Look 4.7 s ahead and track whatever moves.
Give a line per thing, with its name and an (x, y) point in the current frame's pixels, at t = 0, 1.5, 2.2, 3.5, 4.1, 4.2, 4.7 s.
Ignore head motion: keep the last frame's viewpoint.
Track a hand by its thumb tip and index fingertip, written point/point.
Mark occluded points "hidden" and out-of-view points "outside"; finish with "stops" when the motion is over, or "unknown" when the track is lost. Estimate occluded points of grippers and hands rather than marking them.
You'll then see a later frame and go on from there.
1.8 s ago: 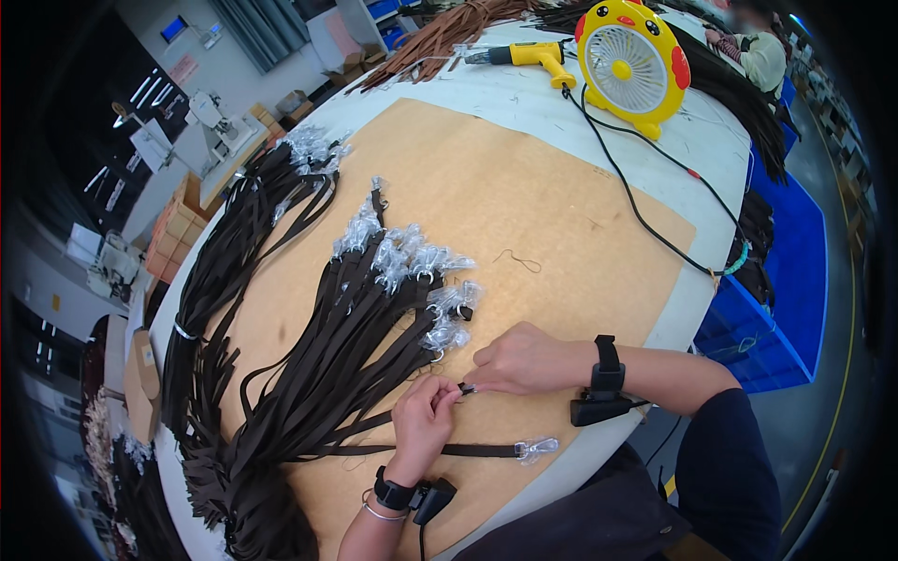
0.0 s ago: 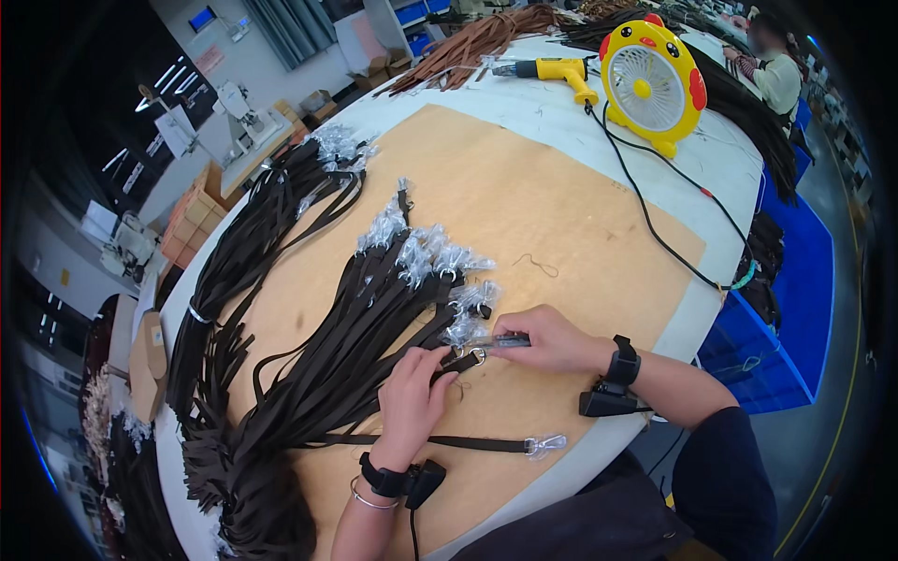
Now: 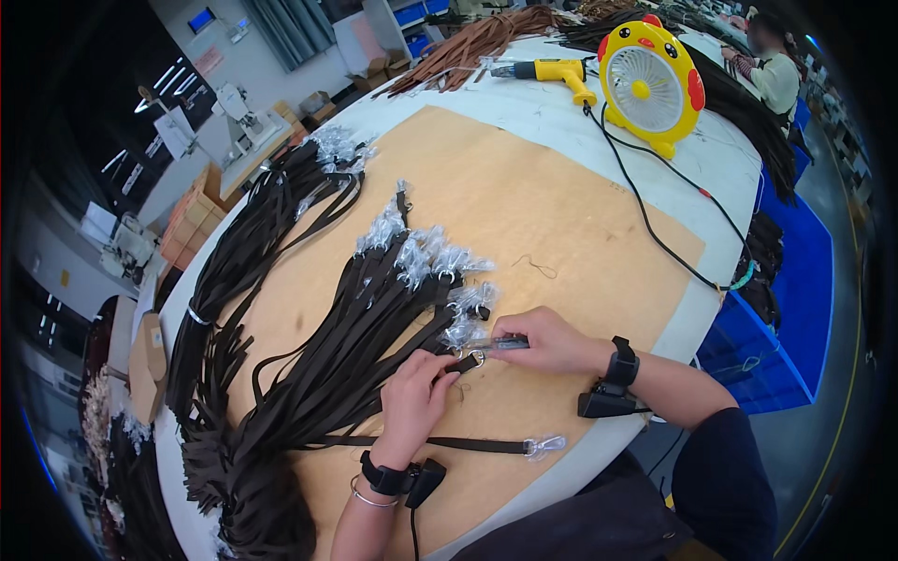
metal thread snips: (500, 342) (497, 339) (518, 398) (514, 373) (494, 398) stops
dark strap with metal clasp: (438, 374) (420, 383) (447, 408) (433, 412) stops
left hand: (451, 375)/(448, 367) (488, 426)/(487, 391) (464, 414)/(452, 399) (478, 397)/(477, 394) (474, 396)/(471, 396) (474, 397)/(470, 397) (463, 394)/(462, 394)
right hand: (494, 356)/(501, 347) (485, 351)/(494, 356) (528, 394)/(518, 387) (510, 391)/(505, 377) (502, 406)/(514, 392) stops

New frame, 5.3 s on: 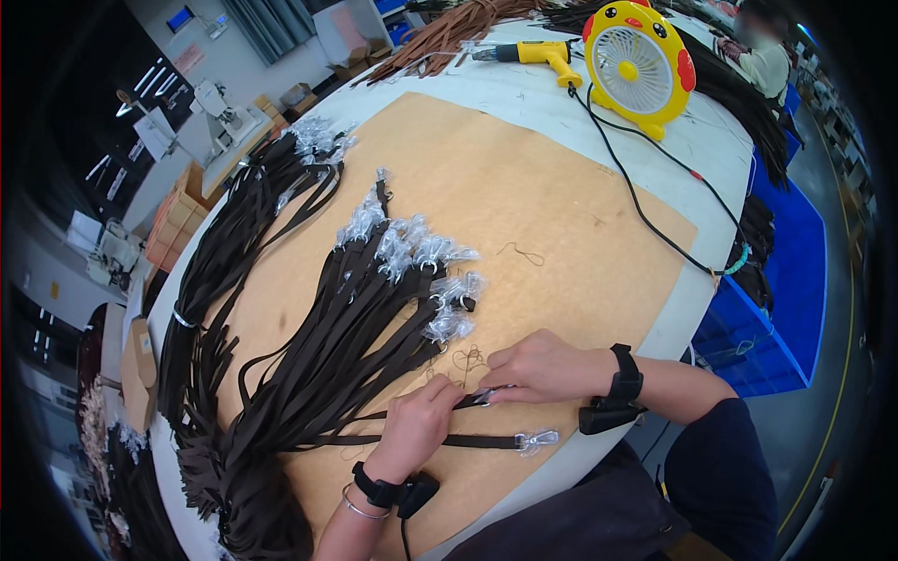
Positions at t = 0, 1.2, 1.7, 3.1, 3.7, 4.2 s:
metal thread snips: (490, 394) (488, 394) (483, 396) (467, 291) (438, 309) (537, 179)
dark strap with metal clasp: (421, 410) (419, 410) (420, 410) (428, 426) (422, 413) (397, 414)
left hand: (457, 402)/(464, 393) (454, 397)/(456, 394) (455, 396)/(455, 392) (440, 433)/(434, 420) (474, 438)/(469, 434) (501, 311)/(498, 280)
right hand: (498, 404)/(491, 390) (496, 402)/(497, 392) (491, 403)/(492, 391) (468, 295)/(470, 313) (439, 318)/(448, 330) (524, 185)/(515, 204)

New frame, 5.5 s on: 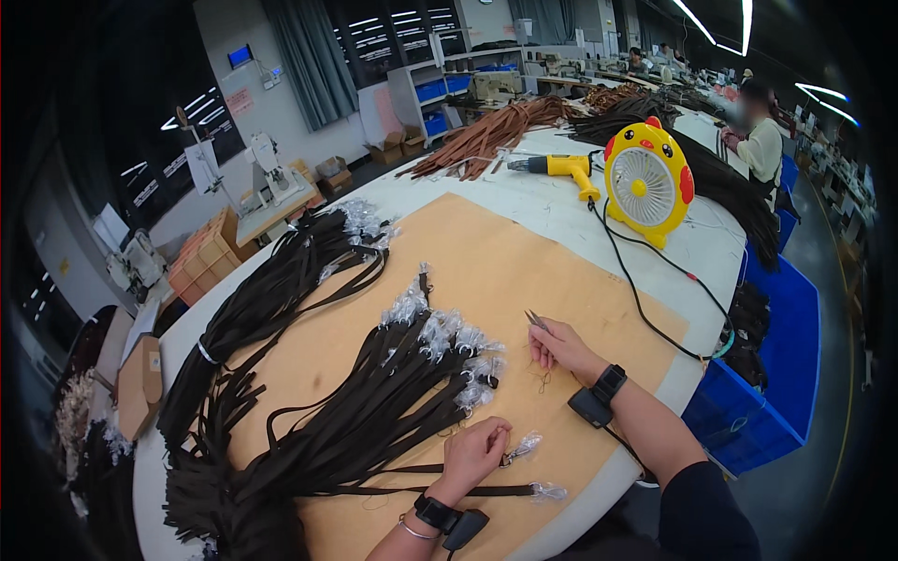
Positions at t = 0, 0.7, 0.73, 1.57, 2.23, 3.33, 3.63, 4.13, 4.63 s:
metal thread snips: (537, 323) (463, 414) (465, 410) (516, 404) (492, 389) (450, 360) (448, 361) (473, 380) (458, 360)
dark strap with metal clasp: hidden hidden hidden hidden (441, 388) (406, 362) (409, 365) (421, 387) (380, 365)
left hand: (506, 432)/(507, 426) (438, 416)/(430, 400) (435, 413)/(427, 398) (424, 399)/(421, 391) (466, 399)/(453, 392) (407, 362)/(402, 354) (410, 368)/(404, 357) (431, 392)/(416, 388) (384, 367)/(382, 357)
right hand: (534, 326)/(535, 344) (474, 424)/(465, 416) (474, 419)/(466, 411) (498, 409)/(496, 410) (504, 393)/(501, 393) (450, 370)/(463, 365) (447, 371)/(459, 365) (473, 387)/(482, 379) (452, 384)/(460, 378)

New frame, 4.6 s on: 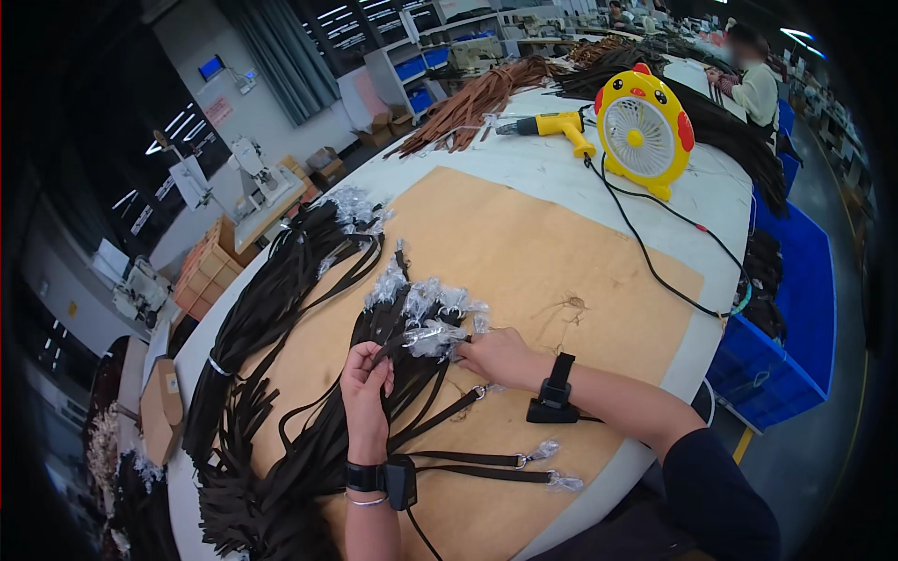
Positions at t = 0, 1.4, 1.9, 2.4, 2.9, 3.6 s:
metal thread snips: (463, 339) (514, 374) (490, 392) (502, 354) (514, 363) (524, 394)
dark strap with metal clasp: (434, 419) (434, 419) (441, 411) (441, 395) (449, 392) (444, 388)
dark strap with metal clasp: (376, 358) (476, 443) stops
left hand: (384, 357)/(381, 348) (498, 447)/(498, 429) (463, 403)/(461, 393) (426, 410)/(421, 403) (430, 413)/(429, 408) (456, 429)/(451, 405)
right hand: (460, 365)/(468, 357) (508, 385)/(508, 371) (498, 399)/(496, 383) (514, 358)/(501, 343) (525, 368)/(519, 357) (527, 404)/(525, 395)

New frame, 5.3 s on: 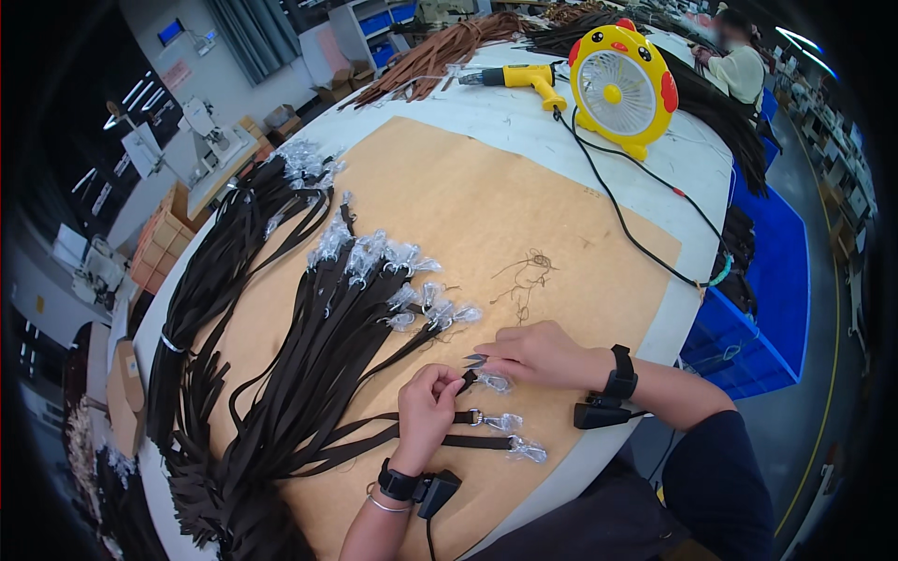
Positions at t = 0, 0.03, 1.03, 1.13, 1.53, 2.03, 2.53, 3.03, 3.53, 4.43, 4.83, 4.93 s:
metal thread snips: (477, 360) (478, 362) (474, 378) (476, 377) (474, 385) (474, 384) (474, 380) (502, 333) (471, 396) (483, 343) (489, 321) (499, 307)
dark strap with metal clasp: (435, 404) (435, 404) (435, 405) (435, 404) (435, 406) (435, 407) (437, 407) (441, 405) (437, 403) (419, 380) stops
left hand: (459, 384)/(455, 382) (458, 383)/(454, 382) (451, 383)/(450, 381) (450, 385)/(449, 383) (448, 392)/(449, 388) (447, 393)/(449, 389) (449, 393)/(451, 390) (459, 404)/(469, 396) (448, 395)/(441, 383) (434, 377)/(433, 370) (424, 378)/(424, 371) (424, 380)/(425, 374)
right hand: (487, 367)/(481, 353) (488, 372)/(483, 357) (485, 389)/(479, 376) (487, 387)/(481, 375) (487, 392)/(482, 378) (486, 392)/(482, 378) (485, 394)/(483, 383) (492, 347)/(491, 334) (481, 396)/(477, 391) (461, 355)/(463, 354) (498, 326)/(500, 325) (501, 316)/(506, 316)

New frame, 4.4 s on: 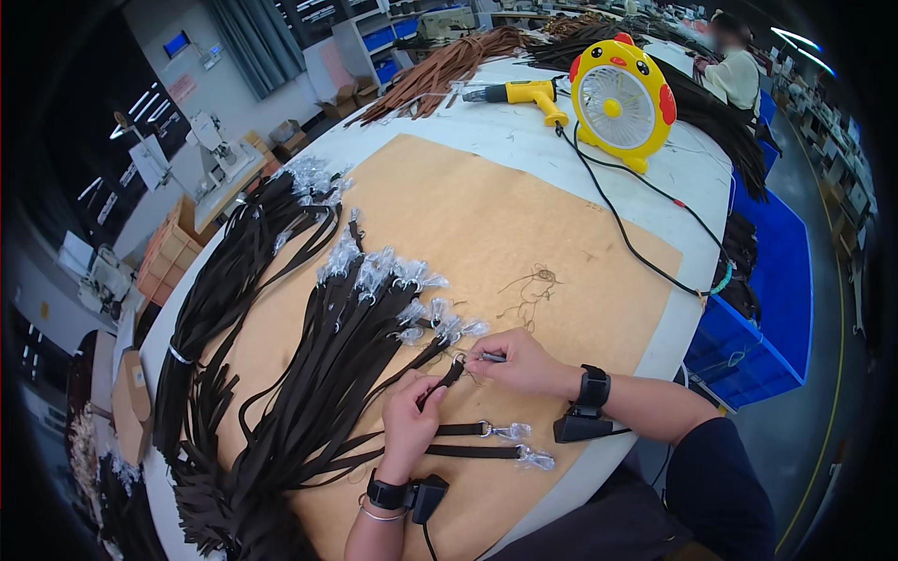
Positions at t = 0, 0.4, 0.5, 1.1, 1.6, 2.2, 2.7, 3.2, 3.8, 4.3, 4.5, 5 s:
metal thread snips: (490, 356) (496, 335) (505, 321) (510, 309) (473, 382) (473, 342) (472, 374) (482, 348) (487, 386) stops
dark strap with metal clasp: (428, 393) (422, 389) (422, 392) (448, 403) (446, 406) stops
left hand: (442, 390)/(441, 383) (433, 391)/(433, 384) (433, 393)/(434, 387) (458, 405)/(456, 392) (459, 392)/(458, 387) (456, 390)/(455, 388) (458, 389)/(456, 383) (475, 392)/(471, 386) (466, 389)/(463, 389) stops
right hand: (469, 368)/(470, 367) (505, 339)/(507, 339) (508, 329)/(512, 330) (507, 318)/(500, 298) (476, 389)/(473, 379) (461, 361)/(451, 350) (468, 386)/(472, 382) (470, 362)/(474, 366) (499, 401)/(503, 384) (499, 393)/(503, 385) (497, 397)/(503, 388) (490, 402)/(500, 390)

